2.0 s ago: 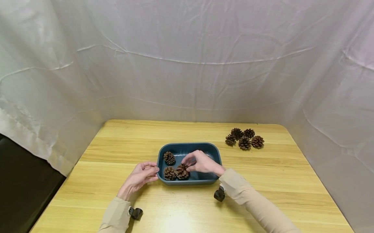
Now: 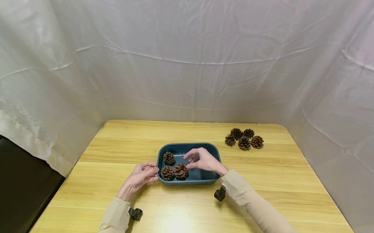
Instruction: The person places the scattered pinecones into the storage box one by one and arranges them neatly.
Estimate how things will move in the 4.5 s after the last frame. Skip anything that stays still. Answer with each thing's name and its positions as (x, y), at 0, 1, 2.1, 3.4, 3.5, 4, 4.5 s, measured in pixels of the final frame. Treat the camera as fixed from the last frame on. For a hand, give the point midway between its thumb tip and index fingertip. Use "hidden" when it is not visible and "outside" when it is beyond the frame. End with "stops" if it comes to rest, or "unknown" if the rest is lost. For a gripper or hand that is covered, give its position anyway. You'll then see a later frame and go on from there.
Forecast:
right hand: (186, 163) (229, 139) (244, 139) stops

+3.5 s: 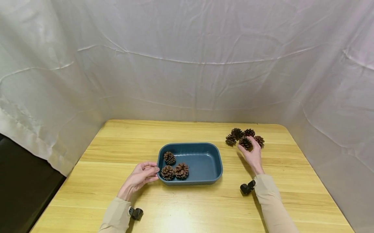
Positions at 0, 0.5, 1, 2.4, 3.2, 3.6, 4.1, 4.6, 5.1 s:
brown pinecone: (245, 144) (245, 144) (245, 144) (241, 146) (240, 146) (238, 144) (232, 142) (225, 142) (217, 144)
right hand: (244, 141) (245, 141) (244, 142) (244, 143) (241, 141) (239, 139) (233, 137) (225, 137) (217, 139)

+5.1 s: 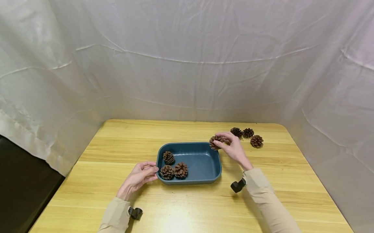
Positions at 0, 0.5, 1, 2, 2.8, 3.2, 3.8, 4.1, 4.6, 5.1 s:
brown pinecone: (216, 143) (208, 147) (202, 149) (193, 151) (187, 153) (184, 154) (183, 155) (182, 155) (181, 155) (179, 156)
right hand: (216, 138) (208, 142) (201, 146) (191, 149) (185, 150) (183, 151) stops

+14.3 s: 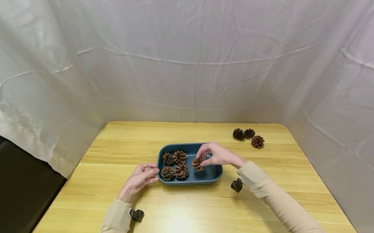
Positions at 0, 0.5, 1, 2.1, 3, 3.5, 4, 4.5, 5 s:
right hand: (200, 163) (198, 166) (196, 168) (198, 163) (205, 149) (212, 141) (221, 135) (232, 134) (237, 135)

